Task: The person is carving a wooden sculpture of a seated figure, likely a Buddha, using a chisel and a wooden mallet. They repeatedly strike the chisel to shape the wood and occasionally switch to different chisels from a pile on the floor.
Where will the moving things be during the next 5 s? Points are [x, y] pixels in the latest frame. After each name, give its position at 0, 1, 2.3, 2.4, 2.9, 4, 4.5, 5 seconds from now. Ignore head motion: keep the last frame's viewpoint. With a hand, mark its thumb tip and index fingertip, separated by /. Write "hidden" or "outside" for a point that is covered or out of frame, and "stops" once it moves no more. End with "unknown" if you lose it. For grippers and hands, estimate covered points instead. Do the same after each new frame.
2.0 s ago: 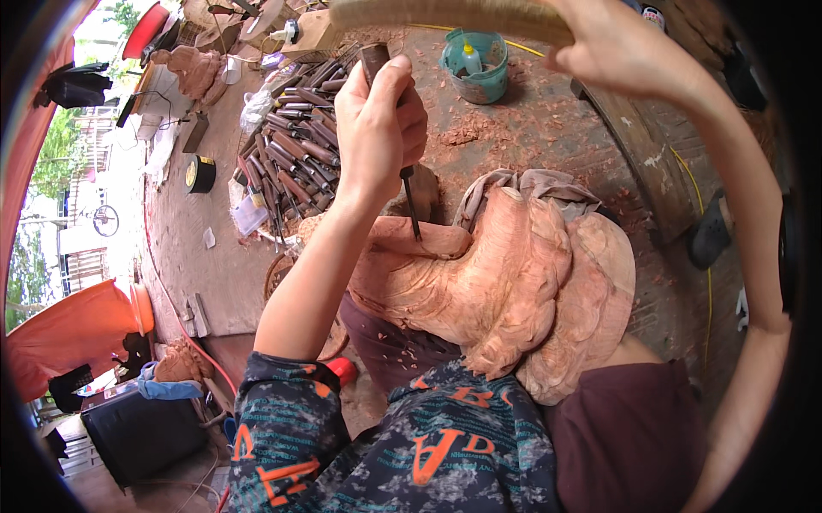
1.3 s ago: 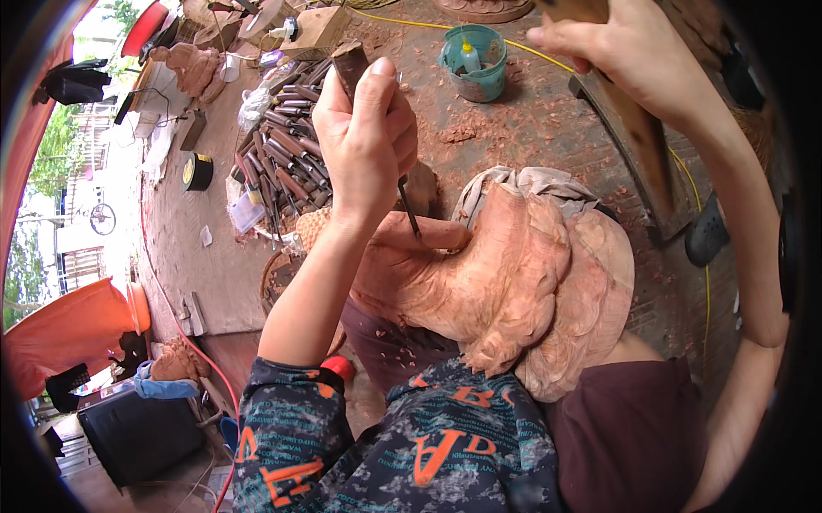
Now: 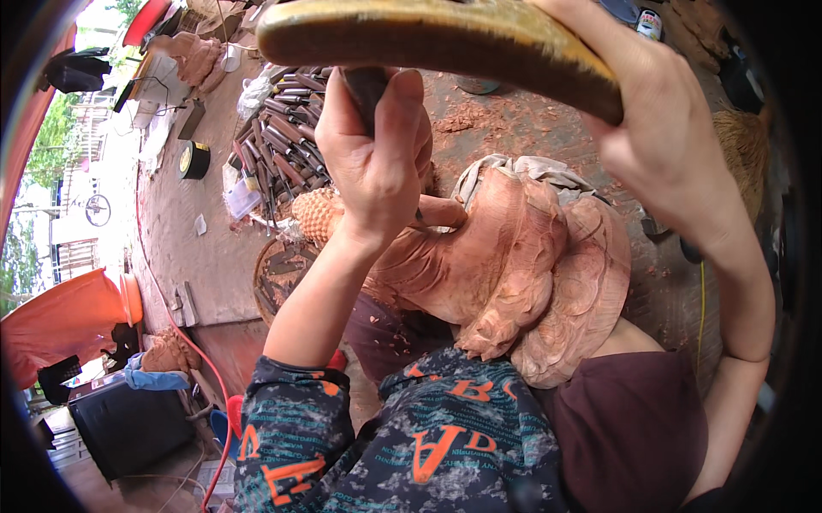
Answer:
flat wooden mallet with holes: [565, 67] [593, 67] [601, 229] [590, 214] [590, 242] [587, 289] [575, 322] [619, 258]
narrow chisel with dark wooden handle: [389, 144] [374, 173] hidden hidden hidden hidden hidden [322, 280]
left hand: [398, 71]/[402, 96] [375, 113]/[379, 125] [363, 236]/[363, 207] [374, 245]/[377, 219] [370, 239]/[376, 217] [392, 248]/[377, 223] [399, 261]/[376, 233] [323, 277]/[306, 255]
right hand: [586, 91]/outside [606, 117]/[559, 14] [570, 197]/[544, 139] [566, 192]/[532, 146] [574, 221]/[547, 127] [550, 275]/[526, 248] [574, 288]/[593, 244] [622, 269]/[634, 212]

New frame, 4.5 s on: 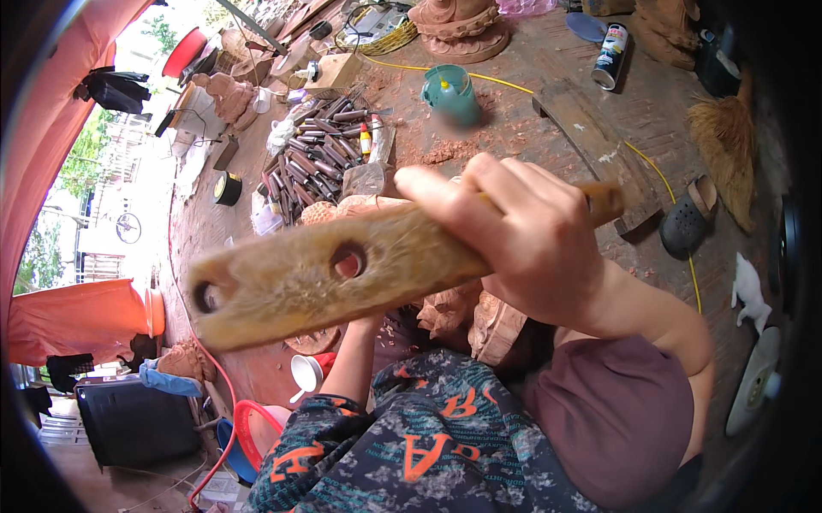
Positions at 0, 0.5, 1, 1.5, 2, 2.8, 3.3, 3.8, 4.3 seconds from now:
flat wooden mallet with holes: [443, 241] [521, 219] [504, 223] [516, 234] [516, 233] [509, 235] [516, 231] [514, 225] [514, 224]
narrow chisel with dark wooden handle: hidden [310, 251] [272, 221] [271, 196] [271, 196] hidden hidden hidden hidden
flared chisel with reddish wooden handle: hidden hidden hidden [299, 201] [294, 203] [274, 149] [371, 145] [377, 142] [372, 147]
left hand: [376, 254]/[359, 231] [310, 245]/[301, 233] [262, 202]/[255, 192] [308, 205]/[300, 191] [308, 212]/[301, 203] [252, 130]/[263, 110] [349, 97]/[352, 101] [338, 100]/[353, 100] [336, 99]/[351, 97]
right hand: [453, 226]/[418, 174] [537, 234]/[515, 175] [520, 238]/[495, 188] [531, 242]/[500, 204] [519, 240]/[502, 201] [526, 243]/[494, 203] [529, 240]/[503, 200] [522, 237]/[505, 195] [522, 237]/[507, 195]

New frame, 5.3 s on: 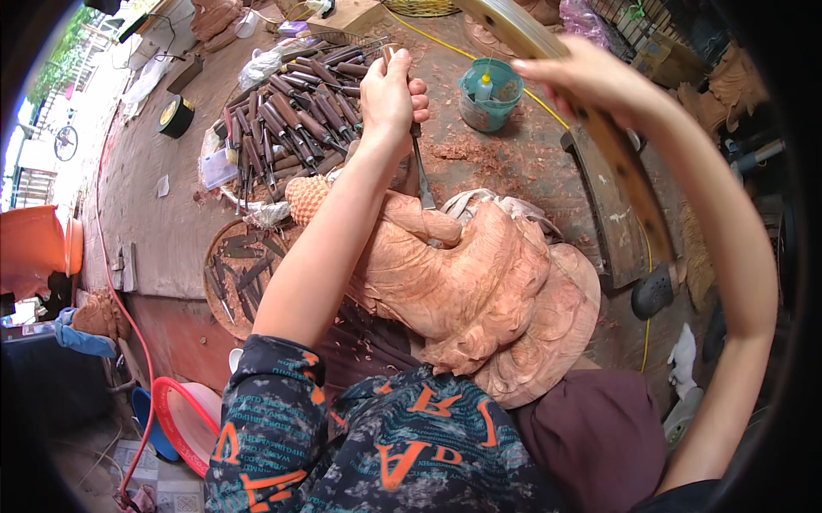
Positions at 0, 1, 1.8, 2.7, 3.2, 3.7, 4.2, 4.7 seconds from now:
flat wooden mallet with holes: [584, 96] [590, 37] [588, 62] [588, 67] [577, 71] [567, 75] [608, 86] [603, 89]
flared chisel with reddish wooden handle: [412, 128] [411, 129] [414, 124] [415, 129] [401, 141] [387, 140] [414, 134] [404, 124]
left hand: [403, 49]/[407, 64] [403, 44]/[411, 51] [409, 35]/[416, 40] [411, 35]/[407, 49] [395, 49]/[403, 52] [376, 47]/[377, 58] [412, 37]/[414, 41] [397, 36]/[395, 48]
right hand: [512, 71]/[537, 80] [526, 43]/[515, 30] [509, 21]/[514, 23] [548, 46]/[515, 19] [519, 30]/[512, 5] [485, 37]/outside [543, 61]/outside [539, 50]/[533, 8]

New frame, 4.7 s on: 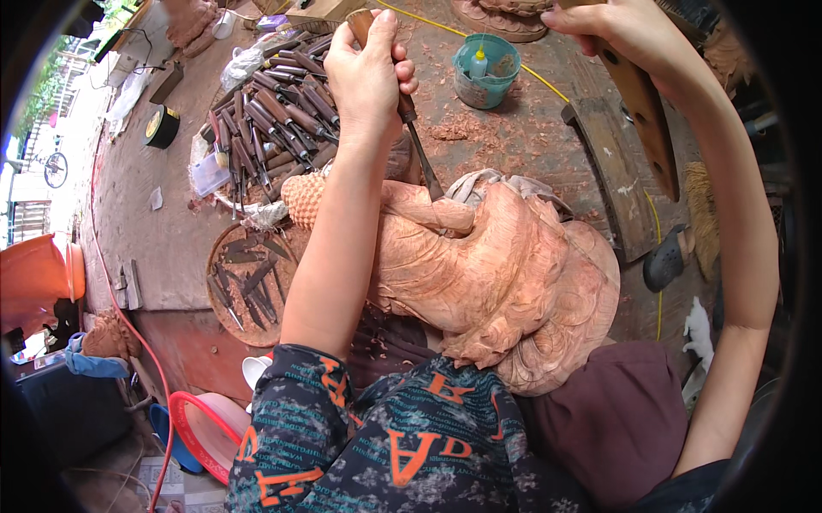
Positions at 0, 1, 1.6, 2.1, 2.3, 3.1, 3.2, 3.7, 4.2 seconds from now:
flat wooden mallet with holes: [619, 62] [532, 12] [563, 14] [605, 55] [609, 63] [623, 68] [623, 68] [638, 73] [633, 68]
flared chisel with reddish wooden handle: [405, 106] [417, 115] [440, 114] [429, 108] [432, 106] [439, 111] [440, 111] [419, 115] [411, 113]
left hand: [389, 13]/[387, 26] [416, 21]/[407, 36] [437, 14]/[430, 28] [433, 11]/[430, 19] [435, 11]/[432, 20] [449, 11]/[442, 23] [452, 13]/[445, 19] [398, 3]/[397, 5] [396, 6]/[399, 6]
right hand: [550, 20]/outside [551, 44]/[500, 10] [558, 41]/outside [542, 16]/outside [551, 29]/outside [585, 64]/[548, 3] [582, 73]/outside [587, 62]/outside [548, 65]/outside

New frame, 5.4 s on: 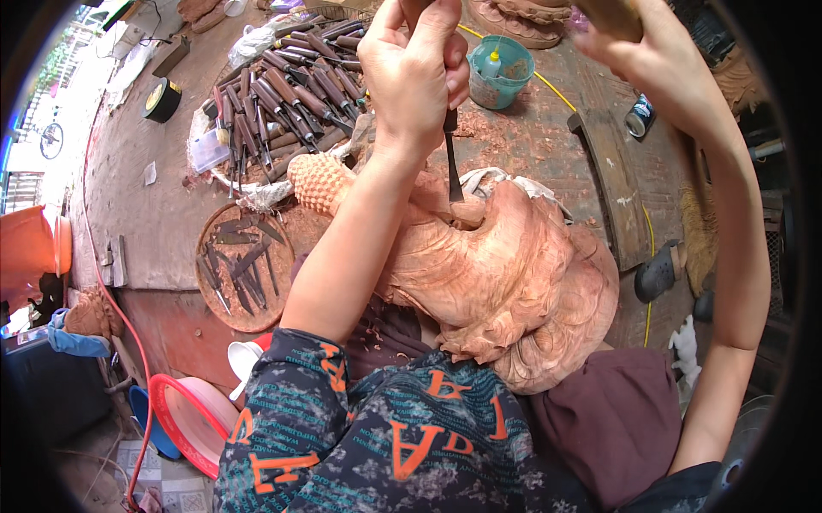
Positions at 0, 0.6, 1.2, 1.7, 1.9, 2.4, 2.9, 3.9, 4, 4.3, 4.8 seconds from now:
flat wooden mallet with holes: [627, 28] [678, 70] [754, 249] [704, 237] [698, 220] [685, 173] [674, 156] [633, 22] [640, 27] [669, 50] [688, 70]
flared chisel with reddish wooden handle: [444, 103] [462, 131] [412, 168] [410, 169] [423, 164] [422, 145] [430, 131] [450, 97] [453, 98] [452, 101] [445, 107]
left hand: outside/[448, 6] [504, 38]/[496, 39] [389, 67]/[386, 66] [362, 64]/[386, 101] [377, 41]/[399, 90] [398, 13]/[407, 71] outside/[426, 33] outside/[459, 10] outside/[461, 10] outside/[476, 5] outside
right hand: [587, 56]/outside [612, 60]/outside [716, 293]/[763, 198] [674, 270]/[715, 192] [670, 258]/[705, 179] [646, 221]/[671, 133] [636, 202]/[655, 122] [614, 49]/outside [615, 52]/outside [625, 54]/[622, 15] [640, 64]/[648, 45]

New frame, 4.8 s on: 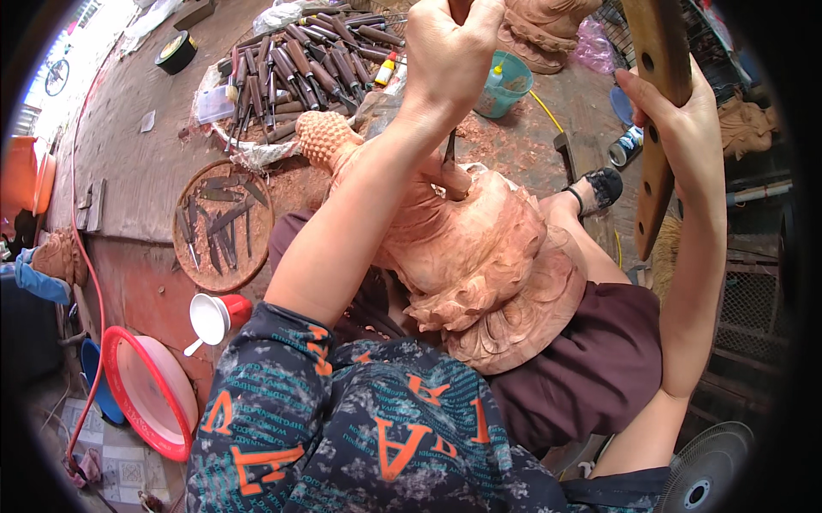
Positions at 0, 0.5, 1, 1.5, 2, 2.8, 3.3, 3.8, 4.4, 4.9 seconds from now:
flat wooden mallet with holes: [661, 83] [618, 68] [608, 66] [625, 108] [687, 135] [656, 96] [630, 87] [614, 101] [611, 124] [675, 155]
flared chisel with reddish wooden handle: [456, 83] [455, 92] [447, 97] [453, 105] [443, 102] [453, 98] [452, 101] [458, 103] [456, 117] [454, 112]
left hand: outside/[492, 4] [494, 2]/[495, 10] [483, 7]/[489, 15] [486, 29]/[486, 50] [477, 7]/[471, 38] [491, 5]/[486, 16] [496, 16]/[488, 27] [505, 18]/[498, 34] [467, 14]/[459, 62] [477, 22]/[454, 67]
right hand: [620, 75]/[630, 63] [611, 79]/[606, 24] [606, 74]/[601, 18] [627, 119]/[618, 60] [643, 158]/[663, 111] [626, 108]/[632, 42] [624, 105]/[624, 33] [632, 128]/[631, 68] [605, 164]/[615, 92] [625, 141]/[659, 72]

